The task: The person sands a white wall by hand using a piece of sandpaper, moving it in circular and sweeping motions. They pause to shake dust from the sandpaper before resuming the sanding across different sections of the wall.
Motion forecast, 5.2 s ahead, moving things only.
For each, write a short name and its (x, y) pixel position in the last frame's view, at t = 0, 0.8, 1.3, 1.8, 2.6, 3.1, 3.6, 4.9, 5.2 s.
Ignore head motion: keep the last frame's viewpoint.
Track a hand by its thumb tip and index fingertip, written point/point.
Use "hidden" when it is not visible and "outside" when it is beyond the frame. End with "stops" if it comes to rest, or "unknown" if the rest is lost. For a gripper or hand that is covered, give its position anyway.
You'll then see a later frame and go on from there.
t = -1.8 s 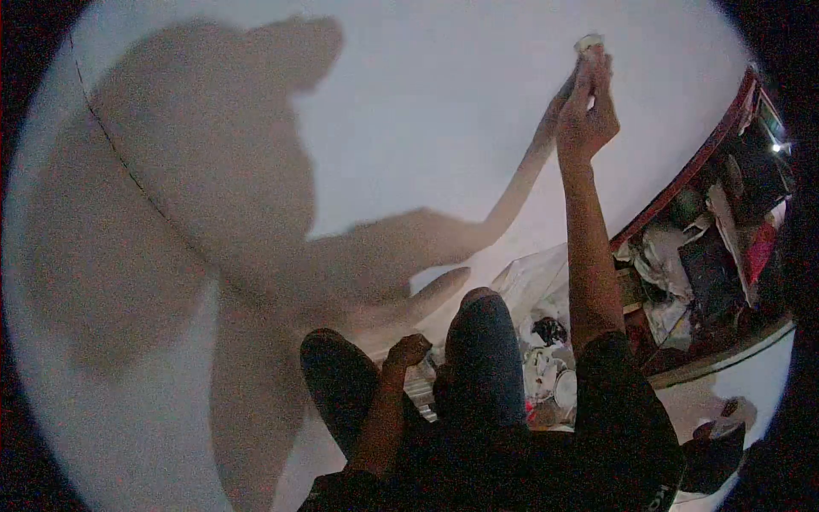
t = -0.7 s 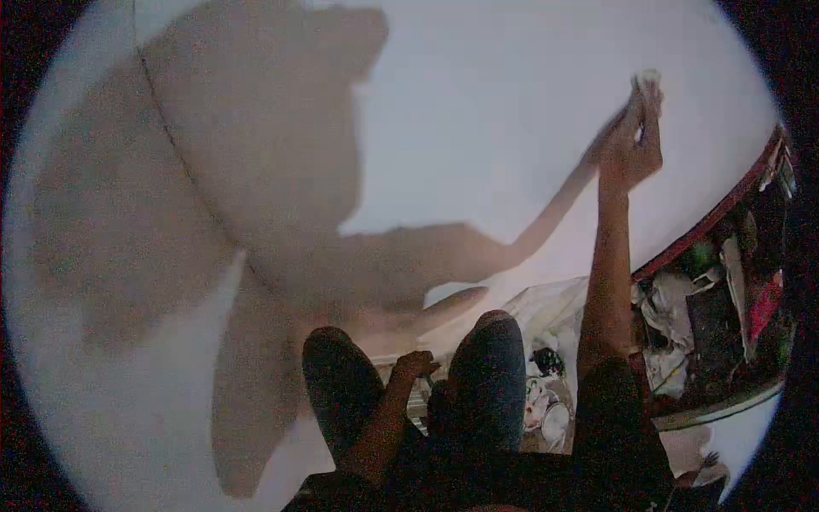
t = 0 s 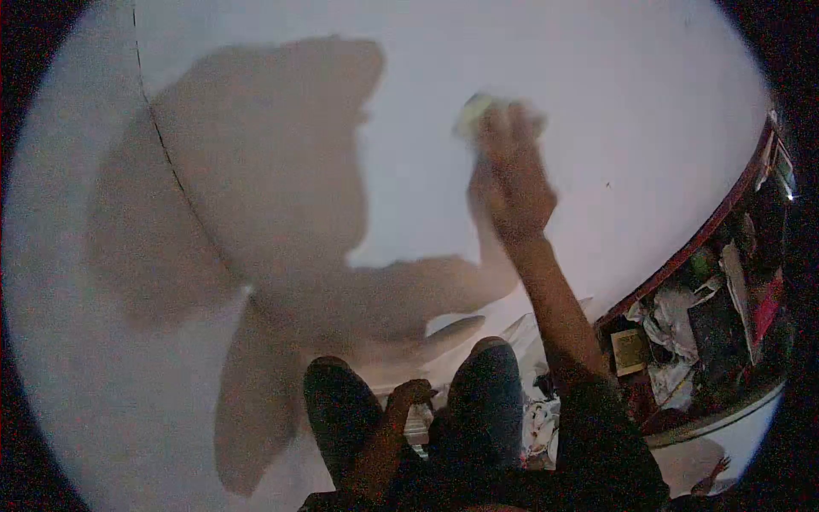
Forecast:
pale folded sandpaper: (490, 118) (621, 126) (600, 116) (553, 129) (570, 104) (568, 146) (551, 142) (625, 124) (638, 139)
right hand: (495, 156)/(495, 117) (603, 148)/(620, 128) (587, 145)/(593, 119) (551, 155)/(544, 124) (553, 140)/(557, 112) (553, 179)/(562, 143) (552, 171)/(557, 146) (607, 148)/(615, 127) (649, 164)/(659, 149)

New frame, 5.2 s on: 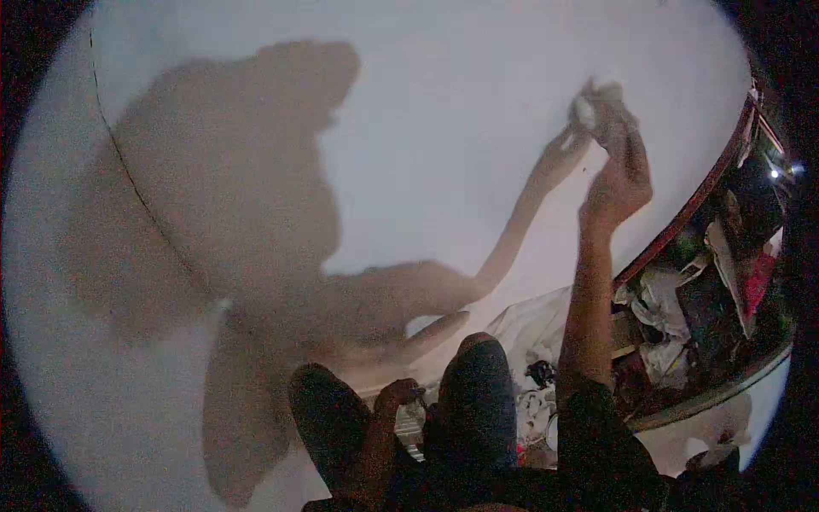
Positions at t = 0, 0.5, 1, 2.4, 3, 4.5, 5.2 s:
pale folded sandpaper: (596, 106) (598, 83) (494, 111) (600, 84) (508, 116) (513, 0) (352, 175)
right hand: (610, 130)/(620, 115) (593, 115)/(607, 97) (505, 137)/(497, 98) (575, 118)/(590, 91) (522, 144)/(523, 107) (491, 55)/(490, 17) (388, 182)/(364, 147)

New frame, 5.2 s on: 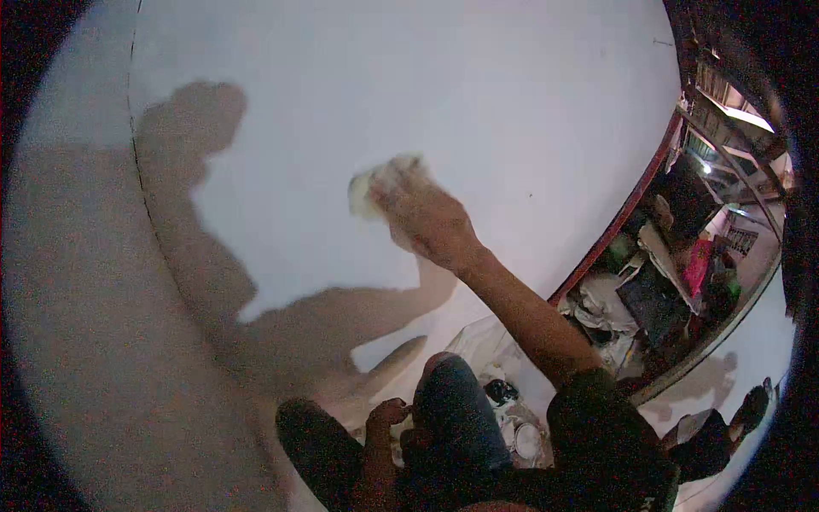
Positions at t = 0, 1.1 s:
pale folded sandpaper: (381, 187) (487, 96)
right hand: (408, 194)/(394, 166) (475, 138)/(471, 107)

